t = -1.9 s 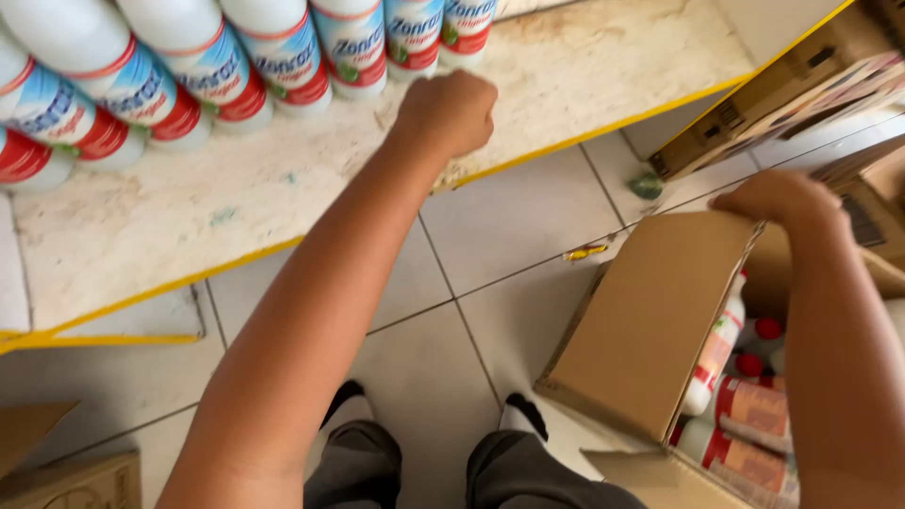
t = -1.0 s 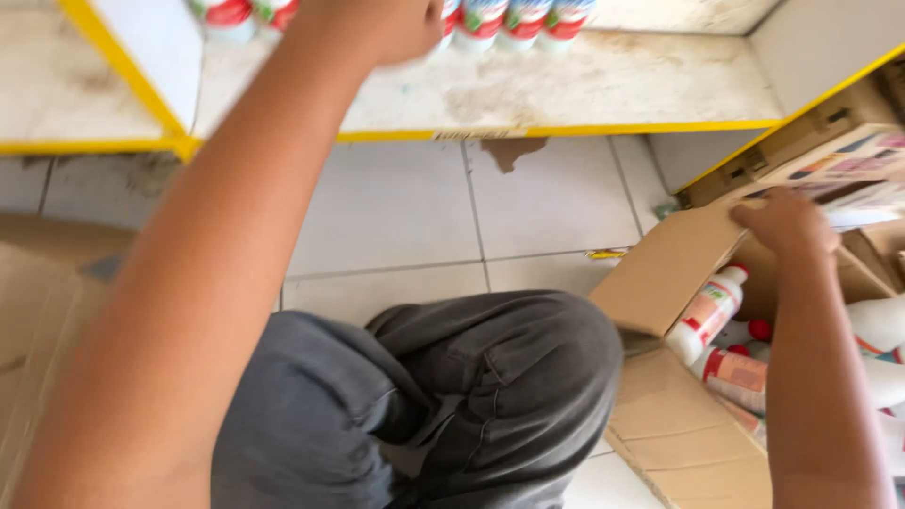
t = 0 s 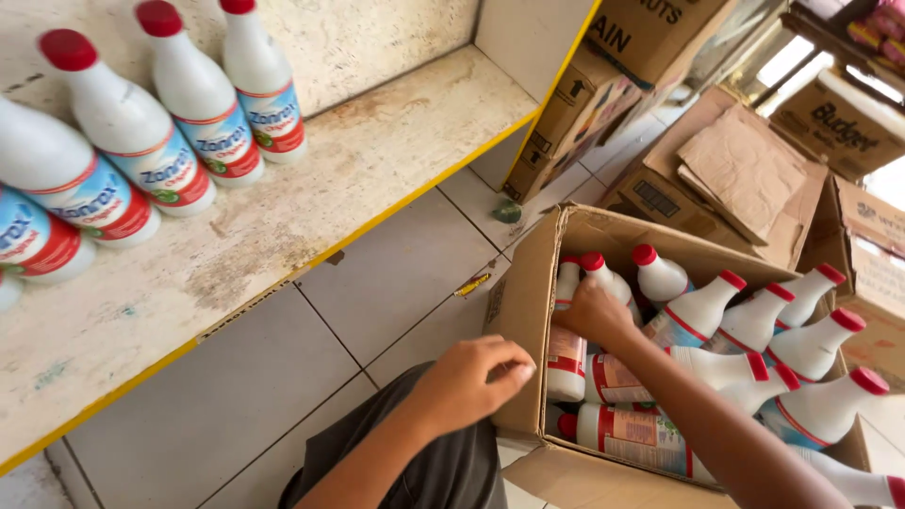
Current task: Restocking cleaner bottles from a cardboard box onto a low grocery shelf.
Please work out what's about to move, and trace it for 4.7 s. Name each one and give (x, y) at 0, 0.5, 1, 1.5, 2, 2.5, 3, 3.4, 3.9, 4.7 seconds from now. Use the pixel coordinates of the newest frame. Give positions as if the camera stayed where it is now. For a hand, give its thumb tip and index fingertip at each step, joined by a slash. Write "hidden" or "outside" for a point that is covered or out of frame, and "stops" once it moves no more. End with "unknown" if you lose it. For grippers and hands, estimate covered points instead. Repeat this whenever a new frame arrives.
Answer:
white Zonrox bottle with red cap: (566, 339) (625, 272) (41, 437) outside outside outside hidden hidden hidden outside
white Zonrox bottle with red cap: (665, 375) (665, 375) (665, 375) (665, 375) (665, 375) (665, 375) (665, 375) (662, 358) (654, 332) (134, 396)
left hand: (527, 369)/(526, 367) (465, 396)/(466, 392) (263, 485)/(219, 352) outside (44, 416)/outside (53, 394)/outside (372, 336)/(331, 292) (618, 353)/(618, 322) (599, 352)/(596, 343) (302, 447)/(310, 428)
right hand: (555, 311)/(592, 300) (613, 288)/(676, 222) (247, 334)/(173, 273) outside outside outside (486, 301)/(480, 269) (673, 372)/(679, 318) (688, 346)/(694, 322) (285, 250)/(302, 211)

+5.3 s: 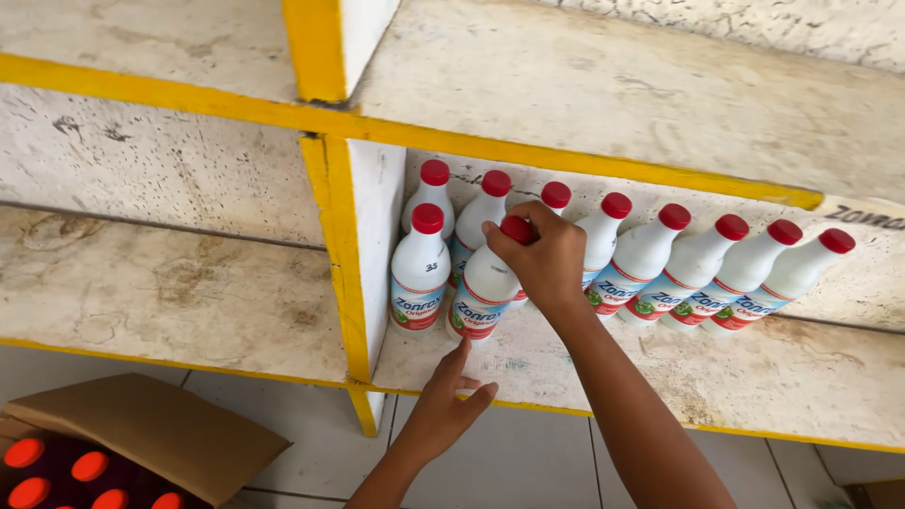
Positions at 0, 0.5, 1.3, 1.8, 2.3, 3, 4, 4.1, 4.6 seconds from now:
white Zonrox bottle with red cap: (488, 283) (482, 280) (456, 276) (473, 276) stops
white Zonrox bottle with red cap: outside outside outside outside outside outside outside outside (543, 324)
left hand: (494, 391)/(467, 340) (510, 372)/(465, 331) (471, 321)/(471, 301) (505, 327)/(498, 319) outside outside outside outside/(869, 436) (529, 401)/(508, 341)
right hand: (488, 230)/(511, 221) (497, 261)/(521, 211) (698, 508)/(695, 480) outside outside outside outside/(895, 506) outside/(803, 454) (531, 372)/(538, 306)

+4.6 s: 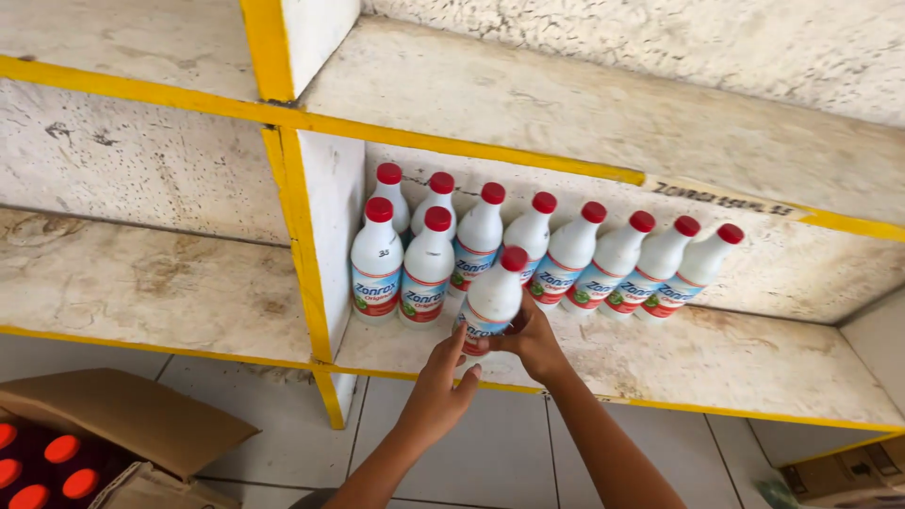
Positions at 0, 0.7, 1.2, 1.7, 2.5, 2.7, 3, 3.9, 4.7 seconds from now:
white Zonrox bottle with red cap: (491, 301) (483, 284) (473, 278) stops
white Zonrox bottle with red cap: hidden hidden hidden hidden outside outside outside (630, 378) (521, 286)
left hand: (480, 371)/(464, 321) (487, 374)/(465, 326) (487, 383)/(478, 340) (627, 449)/(632, 410) outside outside outside (569, 460)/(575, 428) (536, 375)/(546, 342)
right hand: (481, 344)/(489, 290) (483, 342)/(494, 315) (506, 334)/(497, 323) outside outside outside outside (683, 354)/(738, 338) (562, 250)/(567, 231)

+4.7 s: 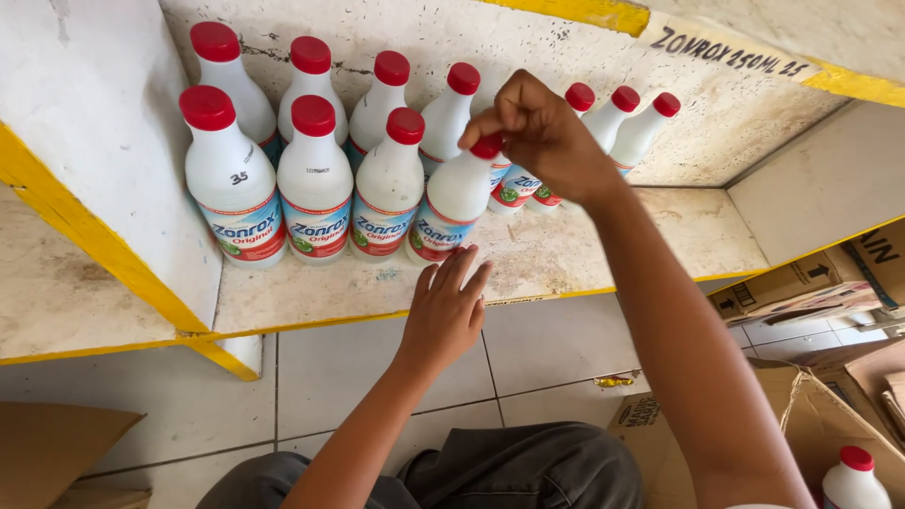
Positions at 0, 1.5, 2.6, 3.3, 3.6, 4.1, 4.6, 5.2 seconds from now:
white Zonrox bottle with red cap: (452, 202) (425, 191) stops
white Zonrox bottle with red cap: (853, 484) (853, 484) outside (517, 226) (495, 182) (482, 190) stops
left hand: (476, 300)/(485, 262) (590, 375)/(600, 354) outside/(816, 484) (502, 303)/(477, 250) (499, 299)/(487, 248) unknown
right hand: (502, 151)/(510, 124) (872, 442)/outside outside (547, 187)/(574, 179) (506, 137)/(538, 135) (677, 313)/(706, 286) outside outside

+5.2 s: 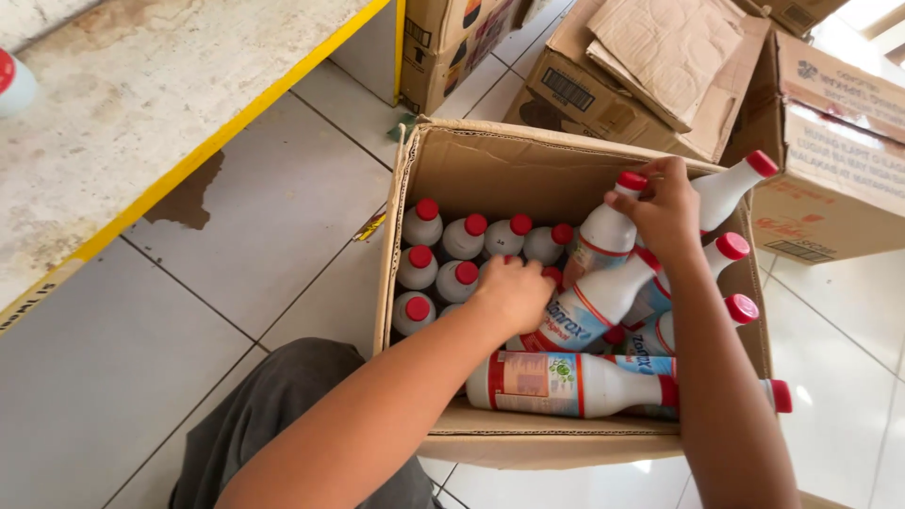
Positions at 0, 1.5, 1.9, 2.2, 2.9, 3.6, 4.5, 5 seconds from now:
white Zonrox bottle with red cap: (605, 233) outside outside outside outside stops
white Zonrox bottle with red cap: (587, 308) (587, 308) (587, 308) (587, 308) (587, 308) (550, 301) outside outside
left hand: (539, 308)/(540, 290) outside (29, 345)/outside outside (142, 302)/(106, 259) (433, 358)/(441, 328) (112, 343)/(99, 309) (49, 347)/(35, 312)
right hand: (612, 193)/(653, 174) outside outside outside (422, 235)/(404, 189) (549, 260)/(587, 259) outside outside

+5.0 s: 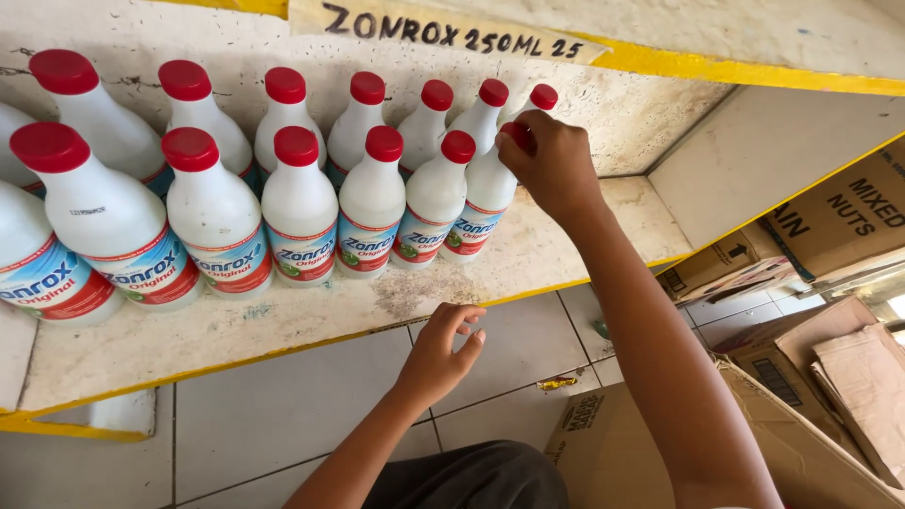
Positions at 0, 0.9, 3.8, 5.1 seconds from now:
white Zonrox bottle with red cap: (482, 198) (498, 187) stops
white Zonrox bottle with red cap: hidden outside outside (535, 196)
left hand: (483, 338)/(484, 314) (718, 475)/(727, 446) outside/(765, 502) (516, 304)/(505, 256)
right hand: (501, 138)/(518, 137) (746, 495)/(745, 465) (781, 352)/(810, 332) (523, 135)/(557, 131)

